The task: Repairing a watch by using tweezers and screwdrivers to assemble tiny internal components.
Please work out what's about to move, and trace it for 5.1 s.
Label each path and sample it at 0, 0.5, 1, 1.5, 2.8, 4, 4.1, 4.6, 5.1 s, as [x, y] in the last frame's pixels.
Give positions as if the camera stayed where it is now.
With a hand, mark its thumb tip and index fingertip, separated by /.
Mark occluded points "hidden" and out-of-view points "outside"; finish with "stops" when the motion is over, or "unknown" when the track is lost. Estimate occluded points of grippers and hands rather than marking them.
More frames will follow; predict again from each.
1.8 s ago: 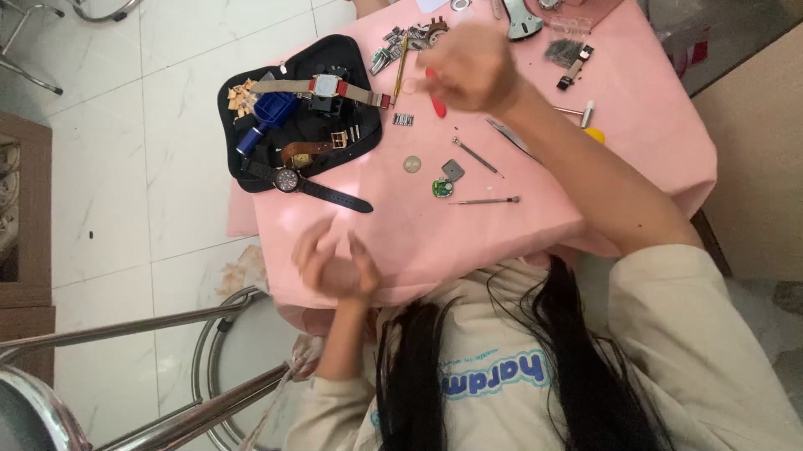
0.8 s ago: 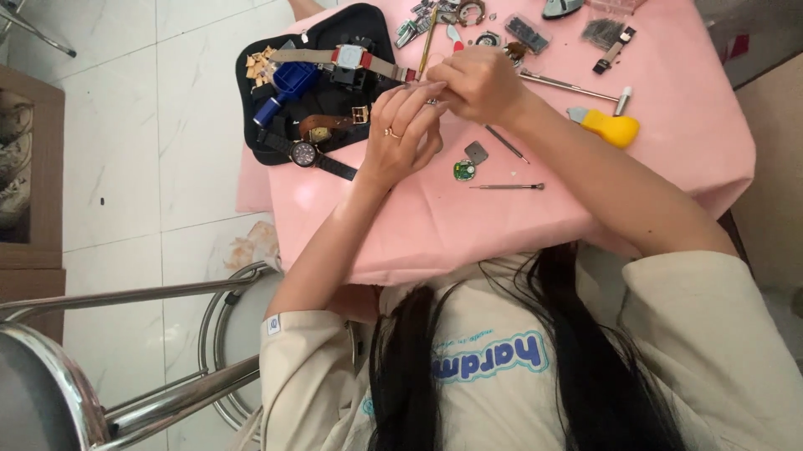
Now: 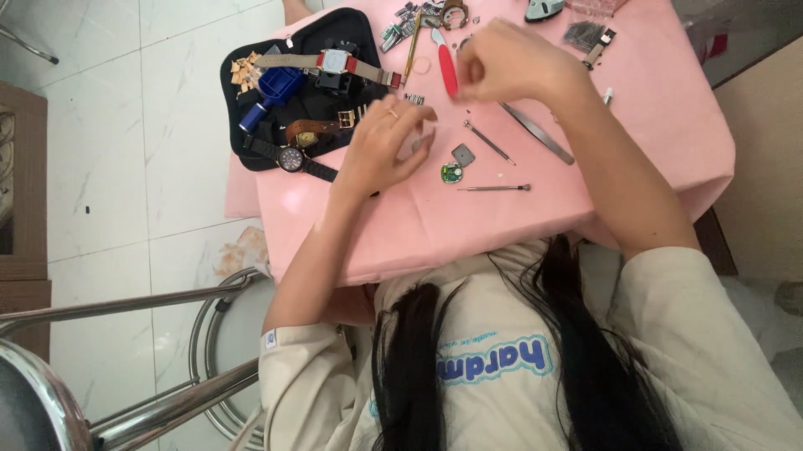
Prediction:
round green watch movement: [452, 173] [452, 173] [446, 167] [437, 154] stops
dark precision screwdriver: [489, 142] [497, 131] [457, 88] [444, 110] [444, 123] stops
left hand: [426, 134]/[432, 116] [437, 160]/[429, 153] [435, 180]/[439, 154] [427, 167]/[428, 143] [429, 168]/[428, 140] [429, 168]/[425, 138] [429, 169]/[426, 136] [432, 166]/[427, 133] [432, 168]/[433, 134]
right hand: [470, 95]/[473, 86] [495, 129]/[483, 117] [474, 94]/[456, 82] [439, 106]/[447, 94] [443, 125]/[445, 110] [437, 130]/[450, 114] [438, 131]/[451, 114] [433, 133]/[461, 117] [434, 130]/[439, 118]

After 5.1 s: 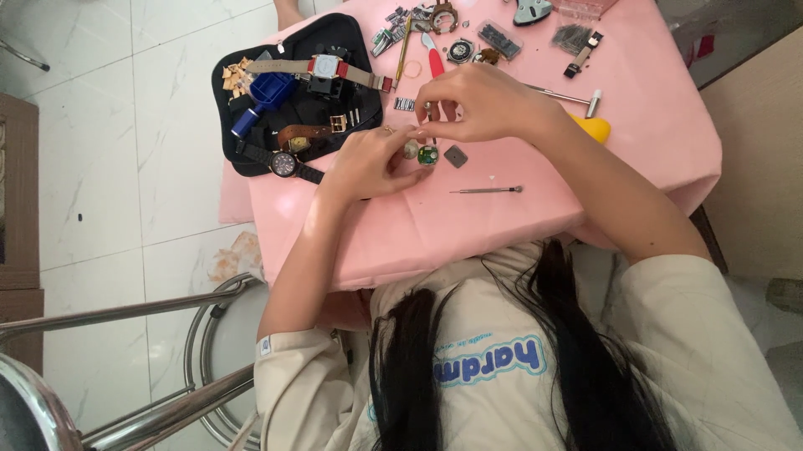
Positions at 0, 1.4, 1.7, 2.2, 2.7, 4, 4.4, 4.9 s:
dark precision screwdriver: [433, 127] [478, 59] [510, 61] stops
silver precision screwdriver: [488, 189] [488, 189] [488, 189] [483, 191] [461, 178] [424, 153] [414, 135] [410, 136]
left hand: [423, 170]/[423, 136] [423, 170]/[417, 144] [422, 171]/[418, 142] [418, 177]/[422, 142] [416, 182]/[417, 140] [430, 158]/[426, 129] [424, 142]/[427, 135] [416, 136]/[410, 145]
right hand: [424, 132]/[429, 120] [475, 67]/[479, 52] [447, 144]/[452, 132] [472, 205]/[465, 201] [440, 179]/[431, 180] [417, 121]/[396, 110] [411, 118]/[401, 105] [414, 100]/[405, 96]

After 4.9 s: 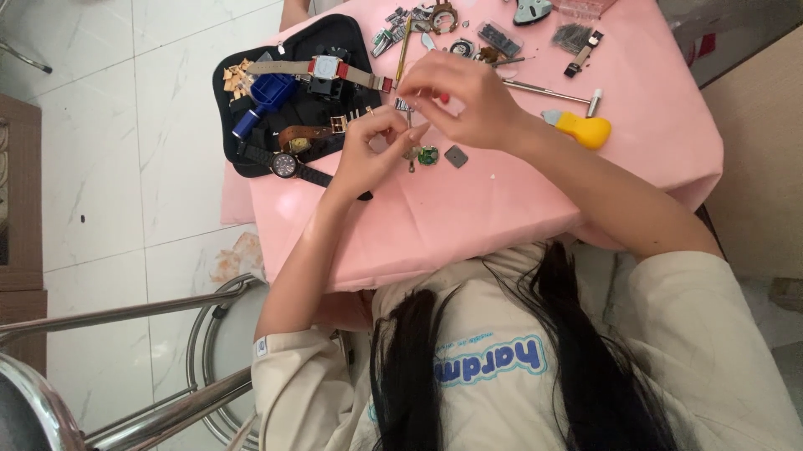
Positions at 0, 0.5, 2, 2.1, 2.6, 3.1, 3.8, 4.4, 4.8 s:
silver precision screwdriver: [410, 135] [388, 146] [424, 108] [433, 109] [434, 110] [433, 120] stops
left hand: [416, 135]/[410, 145] [399, 122]/[397, 144] [418, 148]/[410, 138] [418, 154]/[413, 139] [414, 158]/[413, 148] [419, 159]/[414, 133] [456, 192]/[429, 141] stops
right hand: [414, 100]/[404, 96] [412, 121]/[401, 111] [418, 97]/[411, 94] [413, 95]/[416, 95] [430, 102]/[427, 95] [425, 111]/[419, 105] [419, 118]/[417, 111] [422, 116]/[420, 114] [428, 119]/[420, 118]

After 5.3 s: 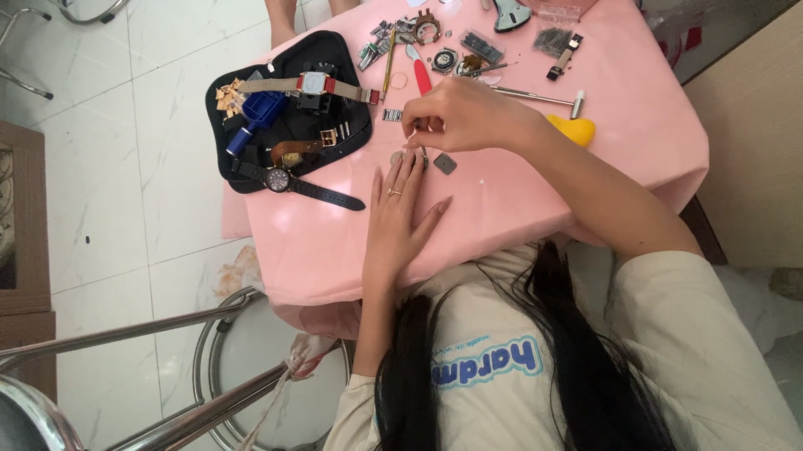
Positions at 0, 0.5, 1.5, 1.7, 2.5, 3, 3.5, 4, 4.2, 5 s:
right hand: [417, 141]/[415, 133] [410, 148]/[427, 132] [421, 142]/[421, 137] [417, 147]/[428, 139] [413, 147]/[432, 134] [414, 149]/[431, 137] [408, 151]/[423, 134] [414, 148]/[434, 136] stops

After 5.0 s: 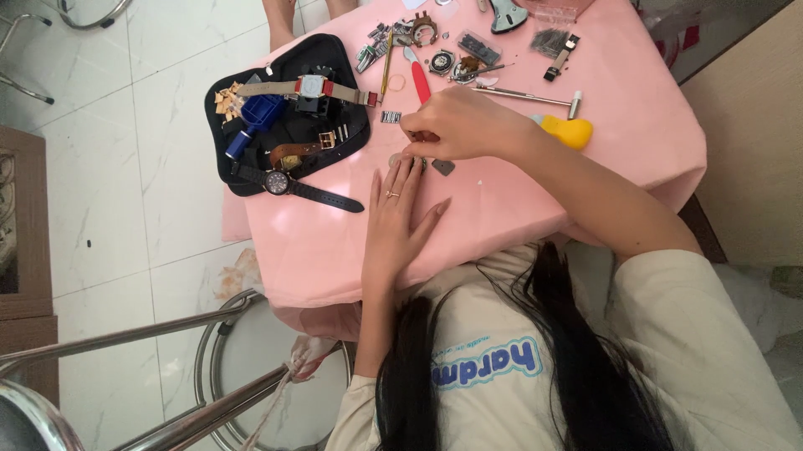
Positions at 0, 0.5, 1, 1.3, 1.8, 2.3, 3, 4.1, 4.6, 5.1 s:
left hand: [442, 206]/[418, 160] [444, 206]/[419, 159] [443, 206]/[418, 160] [444, 206]/[418, 159] [443, 207]/[418, 161] [444, 206]/[418, 160] [444, 208]/[419, 161] [448, 208]/[415, 159] [448, 208]/[404, 156] [446, 208]/[394, 154]
right hand: [410, 149]/[430, 137] [409, 148]/[438, 138] [409, 149]/[423, 138] [416, 147]/[435, 139] [408, 150]/[431, 136] [413, 147]/[433, 138] [411, 138]/[422, 136] [417, 158]/[424, 147] [433, 152]/[422, 148] [431, 150]/[420, 151]

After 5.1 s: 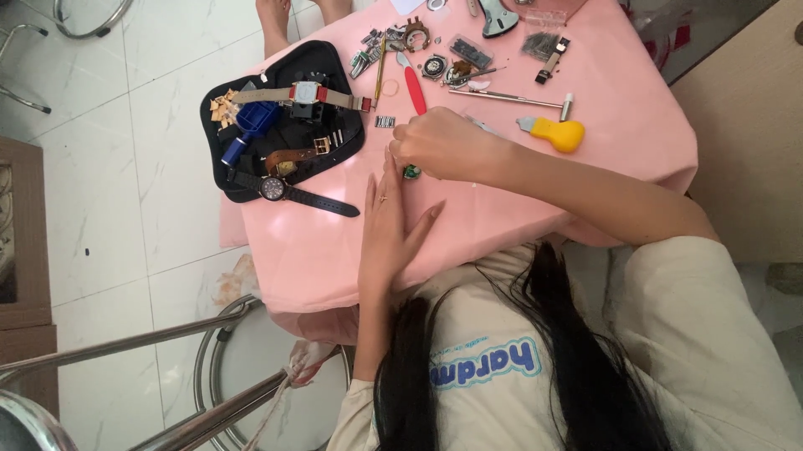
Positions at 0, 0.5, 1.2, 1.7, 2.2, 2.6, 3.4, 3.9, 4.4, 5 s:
silver precision screwdriver: hidden hidden hidden [415, 124] [450, 144] [449, 151] stops
steel tweezers: [484, 127] [484, 127] [484, 127] [484, 127] [484, 127] [484, 127] [506, 139] [497, 127] [487, 142] [492, 143]
left hand: [440, 208]/[387, 155] [441, 208]/[381, 153] [439, 208]/[383, 153] [435, 206]/[411, 161] [430, 205]/[417, 185] [428, 201]/[408, 171] [419, 203]/[413, 177] [416, 205]/[413, 175] [422, 204]/[414, 176] [424, 203]/[414, 177]
right hand: [425, 150]/[414, 151] [425, 151]/[414, 150] [406, 152]/[425, 141] [415, 116]/[434, 109] [443, 139]/[452, 131] [458, 109]/[463, 97] [483, 121]/[473, 114] [473, 104]/[452, 94] [461, 133]/[454, 110] [475, 127]/[456, 124]

